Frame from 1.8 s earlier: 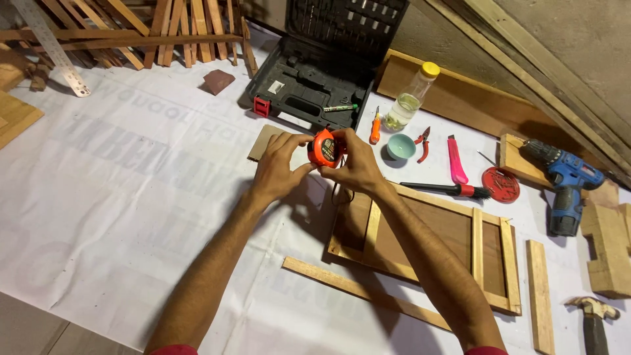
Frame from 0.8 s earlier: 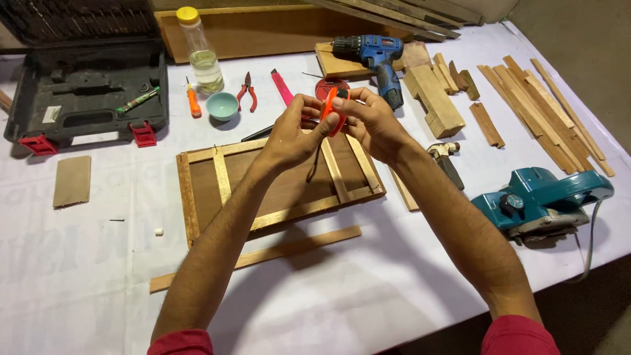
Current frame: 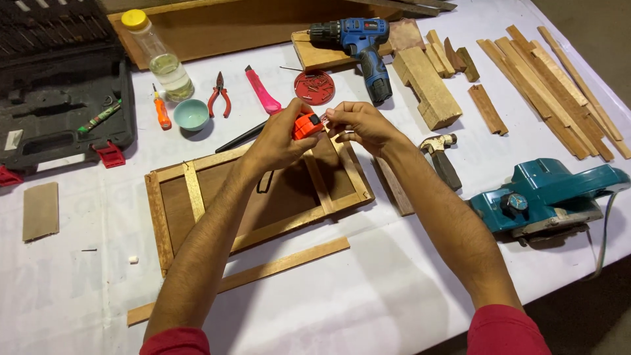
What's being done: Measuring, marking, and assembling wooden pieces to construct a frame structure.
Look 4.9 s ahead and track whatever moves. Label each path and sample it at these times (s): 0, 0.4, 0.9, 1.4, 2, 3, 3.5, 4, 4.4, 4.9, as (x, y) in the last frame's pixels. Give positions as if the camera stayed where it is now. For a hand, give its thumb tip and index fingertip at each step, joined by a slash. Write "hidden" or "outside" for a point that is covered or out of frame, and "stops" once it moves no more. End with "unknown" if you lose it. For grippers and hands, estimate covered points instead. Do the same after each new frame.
orange tape measure: (307, 125) (275, 142) (265, 149) (263, 144) (266, 138) (268, 139) (269, 142) (267, 146) (230, 152) (138, 195)
short wooden crosspiece: (318, 182) (318, 182) (318, 182) (313, 175) (305, 178) (300, 172) stops
left hand: (318, 138)/(309, 114) (283, 153)/(284, 132) (269, 158)/(272, 137) (265, 159)/(269, 138) (267, 152)/(271, 131) (271, 153)/(273, 134) (269, 154)/(272, 135) (268, 154)/(271, 133) (229, 165)/(235, 142) (123, 224)/(98, 179)
right hand: (328, 112)/(333, 121) (342, 118)/(346, 128) (333, 123)/(341, 127) (300, 157)/(313, 147) (291, 160)/(301, 150) (332, 125)/(337, 112) (329, 123)/(329, 115) (331, 123)/(331, 115) (316, 120)/(317, 110) (148, 186)/(145, 167)

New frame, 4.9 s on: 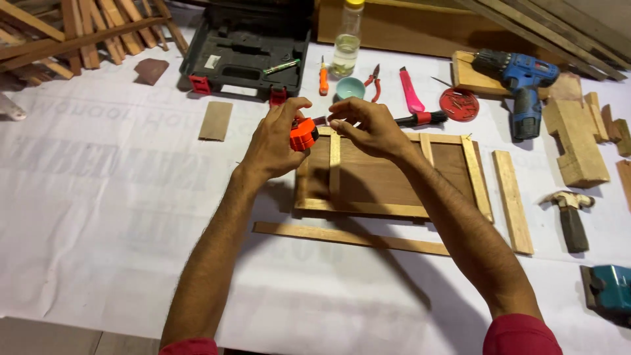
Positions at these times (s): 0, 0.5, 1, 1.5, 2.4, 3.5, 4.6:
orange tape measure: (304, 134) (259, 128) (267, 124) (261, 123) stops
short wooden crosspiece: (428, 158) (428, 158) (428, 158) (428, 158) (422, 173) (422, 172) (426, 181)
left hand: (300, 149)/(307, 105) (261, 149)/(237, 96) (262, 139)/(253, 107) (262, 130)/(252, 95) (414, 161)/(413, 133) (423, 179)/(423, 140) (485, 174)/(487, 157)
right hand: (333, 126)/(332, 111) (260, 146)/(252, 104) (268, 140)/(268, 101) (276, 132)/(280, 95) (429, 159)/(435, 136) (428, 177)/(430, 149) (520, 193)/(536, 172)

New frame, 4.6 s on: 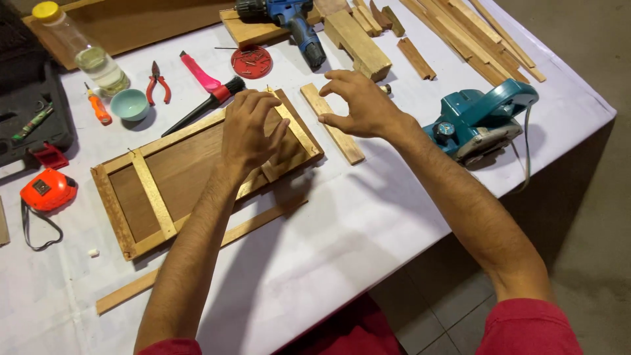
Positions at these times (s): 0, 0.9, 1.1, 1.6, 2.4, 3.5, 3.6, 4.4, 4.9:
pale wooden strip: (471, 28) (471, 28) (471, 28) (471, 28) (471, 28) (471, 28) (454, 24) outside outside
left hand: (286, 121)/(277, 105) (285, 58)/(277, 50) (286, 41)/(275, 32) (346, 15)/(338, 2) outside (455, 39)/(446, 23) (455, 33)/(446, 19) outside outside
right hand: (321, 122)/(323, 95) (338, 74)/(344, 69) (340, 66)/(345, 59) (380, 32)/(385, 18) outside (470, 39)/(468, 37) (470, 42)/(466, 42) outside outside

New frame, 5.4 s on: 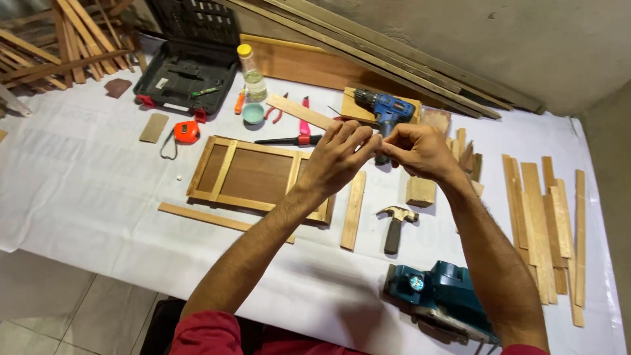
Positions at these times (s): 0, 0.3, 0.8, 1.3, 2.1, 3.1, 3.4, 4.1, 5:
pale wooden strip: (328, 124) (289, 128) (222, 139) (254, 161) stops
long brown wooden strip: (225, 223) (225, 223) (225, 223) (225, 223) (225, 223) (206, 213) (208, 186) (183, 165) (198, 146)
left hand: (369, 149)/(376, 135) (303, 139)/(297, 129) (191, 139)/(183, 125) (210, 159)/(207, 150) (211, 162)/(210, 154) (205, 221)/(202, 213) (197, 197)/(191, 186) (145, 177)/(134, 167) (174, 152)/(170, 142)
right hand: (380, 144)/(385, 149) (331, 142)/(338, 145) (239, 154)/(247, 140) (252, 164)/(255, 155) (249, 166)/(253, 156) (232, 228)/(238, 220) (241, 204)/(246, 194) (219, 180)/(226, 172) (236, 162)/(242, 154)

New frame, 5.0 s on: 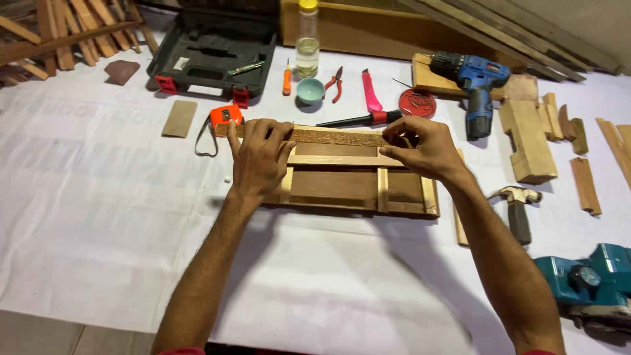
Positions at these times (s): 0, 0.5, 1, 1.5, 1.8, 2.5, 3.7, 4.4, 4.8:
long brown wooden strip: (311, 135) (443, 85) (579, 72) outside outside outside outside stops
left hand: (294, 143)/(291, 128) (433, 82)/(438, 64) (594, 75)/(575, 57) outside outside outside outside (630, 151)/outside (539, 121)/(541, 100)
right hand: (382, 149)/(387, 137) (523, 119)/(525, 102) outside outside outside outside outside outside (618, 129)/(613, 113)

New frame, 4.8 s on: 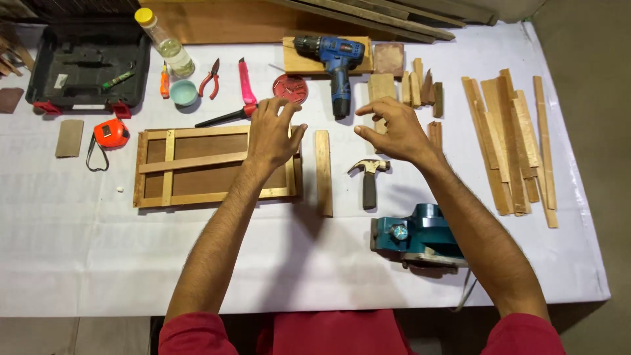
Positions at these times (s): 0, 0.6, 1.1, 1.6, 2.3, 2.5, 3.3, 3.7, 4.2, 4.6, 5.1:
pale wooden strip: (217, 160) (217, 160) (217, 160) (217, 160) (217, 160) (217, 160) (198, 155) (194, 158) (184, 154) (196, 150) (195, 155)
black brush with red band: (233, 116) (233, 116) (219, 106) (224, 109) (225, 111) (208, 116) (213, 139) (268, 145) (182, 144) (185, 138) (265, 141)
left hand: (304, 127)/(298, 110) (201, 128)/(195, 114) (208, 116)/(203, 109) (212, 111)/(208, 110) (181, 134)/(150, 102) (139, 145)/(106, 119) (149, 167)/(143, 161) (144, 173)/(141, 165) (137, 182)/(123, 158) (163, 185)/(149, 155) (230, 180)/(228, 151)
right hand: (357, 131)/(360, 114) (239, 128)/(245, 115) (222, 113)/(222, 98) (230, 109)/(226, 94) (229, 123)/(227, 113) (197, 131)/(201, 126) (185, 145)/(197, 143) (241, 145)/(250, 146) (157, 149)/(165, 148) (161, 143)/(171, 144) (239, 141)/(246, 146)

